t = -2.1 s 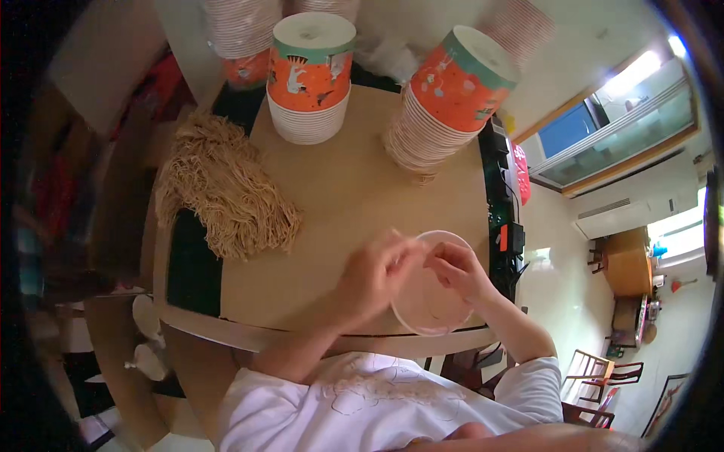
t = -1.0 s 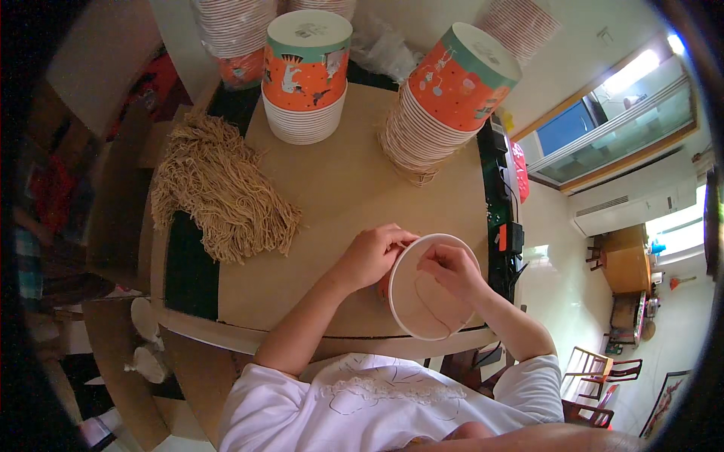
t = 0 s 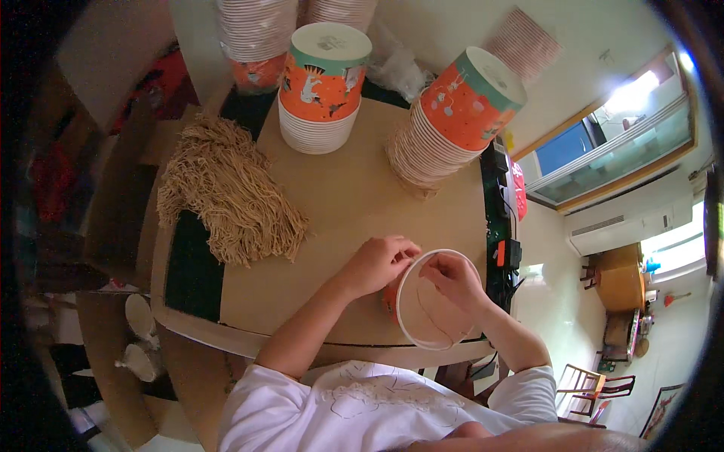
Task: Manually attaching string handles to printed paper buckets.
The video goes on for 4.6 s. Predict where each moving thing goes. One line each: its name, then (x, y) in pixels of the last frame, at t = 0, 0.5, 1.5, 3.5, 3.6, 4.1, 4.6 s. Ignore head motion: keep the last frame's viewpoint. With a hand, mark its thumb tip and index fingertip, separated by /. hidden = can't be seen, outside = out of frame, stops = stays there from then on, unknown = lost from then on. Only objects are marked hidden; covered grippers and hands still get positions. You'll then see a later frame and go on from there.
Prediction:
orange printed paper bucket: (433, 298) (435, 300) (435, 306) (434, 312) (431, 316) (433, 321) (431, 323)
tan twine string: (427, 312) (422, 251) (416, 268) (436, 245) (435, 250) (416, 295) (399, 287)
left hand: (408, 257)/(414, 251) (406, 246)/(409, 247) (422, 251)/(417, 256) (446, 299)/(435, 269) (446, 289)/(433, 260) (423, 274)/(423, 266) (415, 279)/(416, 278)
right hand: (424, 274)/(423, 274) (442, 245)/(440, 240) (438, 234)/(432, 220) (449, 246)/(453, 244) (448, 250)/(451, 247) (438, 266)/(439, 265) (426, 263)/(426, 267)

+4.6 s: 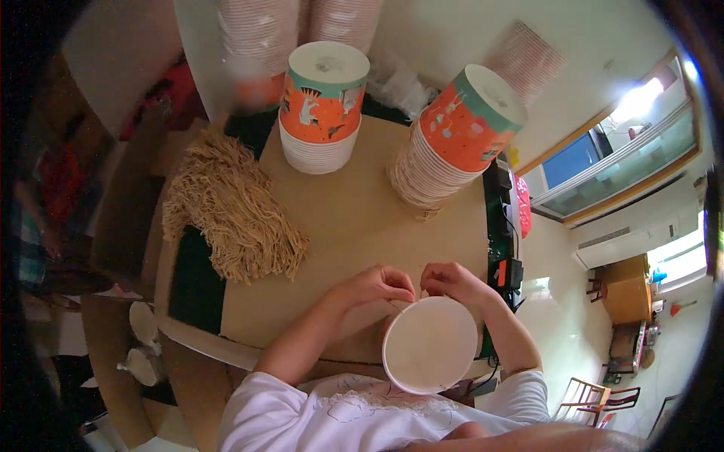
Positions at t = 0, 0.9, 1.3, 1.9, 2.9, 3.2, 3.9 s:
tan twine string: (397, 307) (406, 316) (428, 300) (428, 303) (421, 304) (421, 303) (431, 306)
left hand: (413, 300)/(413, 299) (426, 302)/(430, 300) (426, 301)/(427, 296) (425, 295)/(427, 297) (433, 290)/(429, 300) (431, 291)/(428, 300) (431, 297)/(432, 298)
right hand: (425, 285)/(425, 288) (435, 284)/(434, 288) (435, 289)/(434, 293) (435, 296)/(435, 295) (436, 302)/(441, 297) stops

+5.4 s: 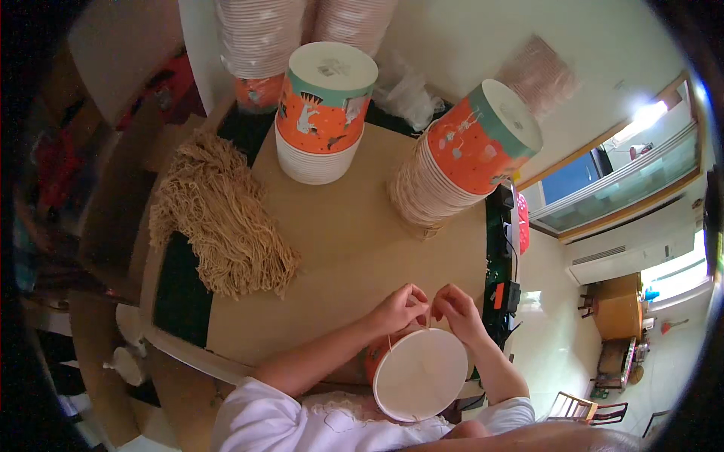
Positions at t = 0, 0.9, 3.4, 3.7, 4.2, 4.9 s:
left hand: (429, 308)/(428, 303) (432, 312)/(426, 313) (426, 326)/(427, 321) (423, 324)/(425, 319) (424, 316)/(426, 319) (426, 314)/(425, 320)
right hand: (437, 301)/(436, 304) (443, 307)/(442, 309) (443, 317)/(436, 303) (443, 319)/(437, 310) (438, 321)/(437, 317) (436, 327)/(438, 323)

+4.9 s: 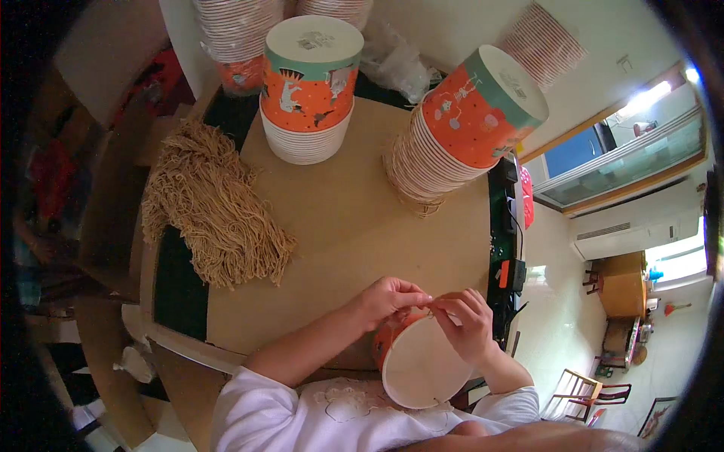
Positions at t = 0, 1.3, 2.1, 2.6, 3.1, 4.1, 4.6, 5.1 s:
right hand: (438, 310)/(440, 306) (435, 303)/(435, 302) (436, 303)/(435, 302) (429, 304)/(431, 307) (432, 306)/(427, 295) (433, 309)/(431, 307) stops

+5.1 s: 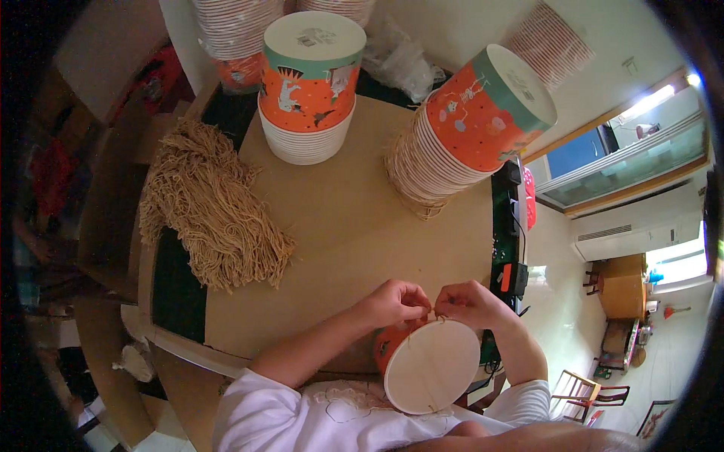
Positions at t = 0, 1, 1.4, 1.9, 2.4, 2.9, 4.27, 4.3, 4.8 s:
right hand: (439, 309)/(438, 313) (444, 309)/(442, 309) (440, 310)/(438, 308) (439, 306)/(438, 307) (441, 304)/(438, 303) (435, 300)/(434, 304) (439, 303)/(444, 295) (438, 303)/(443, 296) (437, 306)/(441, 302)

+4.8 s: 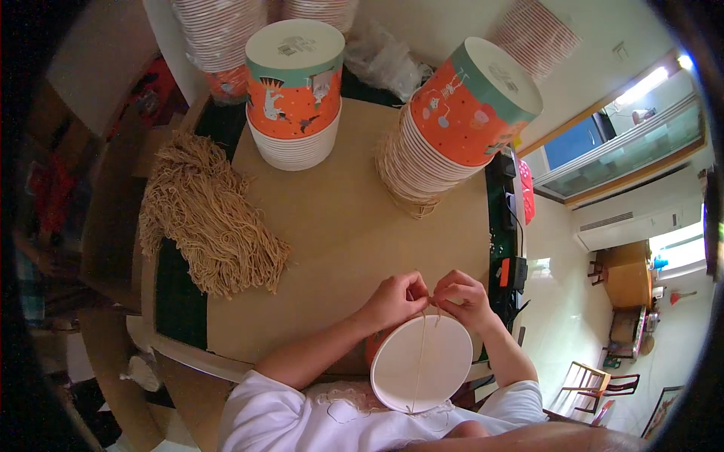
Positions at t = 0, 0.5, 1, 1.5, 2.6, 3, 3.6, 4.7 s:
orange printed paper bucket: (420, 360) (407, 366) (407, 368) (409, 368) (414, 349) (405, 353) (478, 301) (508, 83)
tan twine string: (424, 328) (408, 298) (416, 310) (427, 312) (399, 294) (423, 313) (474, 313) (470, 98)
left hand: (427, 299)/(422, 296) (411, 278)/(408, 278) (426, 284)/(423, 284) (427, 280)/(425, 279) (412, 302)/(408, 292) (413, 333)/(421, 323) (403, 349)/(430, 351) (447, 192)/(451, 177)
right hand: (434, 304)/(437, 300) (439, 323)/(440, 320) (440, 309)/(433, 313) (437, 318)/(434, 323) (446, 295)/(442, 295) (445, 326)/(435, 292) (527, 312)/(543, 284) (573, 128)/(580, 106)

